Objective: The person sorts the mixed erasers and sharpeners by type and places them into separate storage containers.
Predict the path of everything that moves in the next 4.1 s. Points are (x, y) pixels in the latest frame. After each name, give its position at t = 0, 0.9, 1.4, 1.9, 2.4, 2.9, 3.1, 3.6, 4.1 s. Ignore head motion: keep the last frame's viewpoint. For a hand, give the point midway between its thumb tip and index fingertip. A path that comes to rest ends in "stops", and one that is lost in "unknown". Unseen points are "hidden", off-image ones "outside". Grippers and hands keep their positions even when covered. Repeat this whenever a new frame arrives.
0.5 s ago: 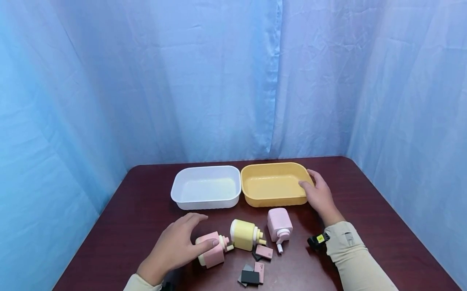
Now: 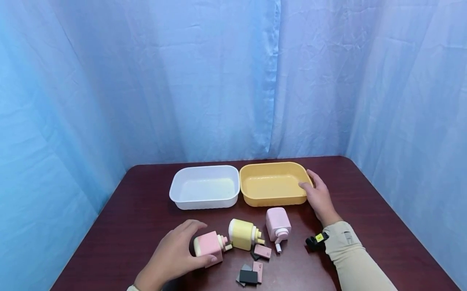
pink and cream pencil sharpener: (209, 248) (209, 248) (210, 248) (210, 247) (209, 247) (210, 245) (208, 242) (206, 238) (207, 227)
left hand: (217, 239) (212, 247) (213, 247) (214, 246) (214, 247) (215, 244) (213, 242) (211, 237) (212, 226)
right hand: (308, 175) (306, 176) (303, 175) (298, 177) (298, 178) unknown

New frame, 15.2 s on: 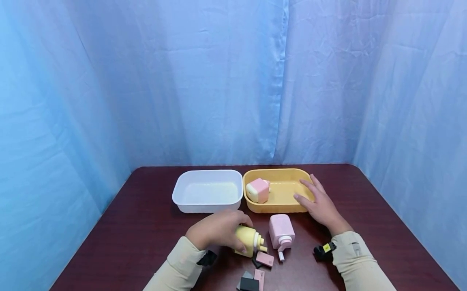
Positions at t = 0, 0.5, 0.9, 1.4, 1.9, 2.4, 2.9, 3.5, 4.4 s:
yellow pencil sharpener: (247, 241) (247, 241) (247, 241) (246, 241) (247, 240) (246, 238) (244, 233) (244, 222) (242, 201)
left hand: (251, 240) (250, 241) (250, 241) (249, 241) (249, 240) (249, 237) (247, 231) (248, 222) (249, 200)

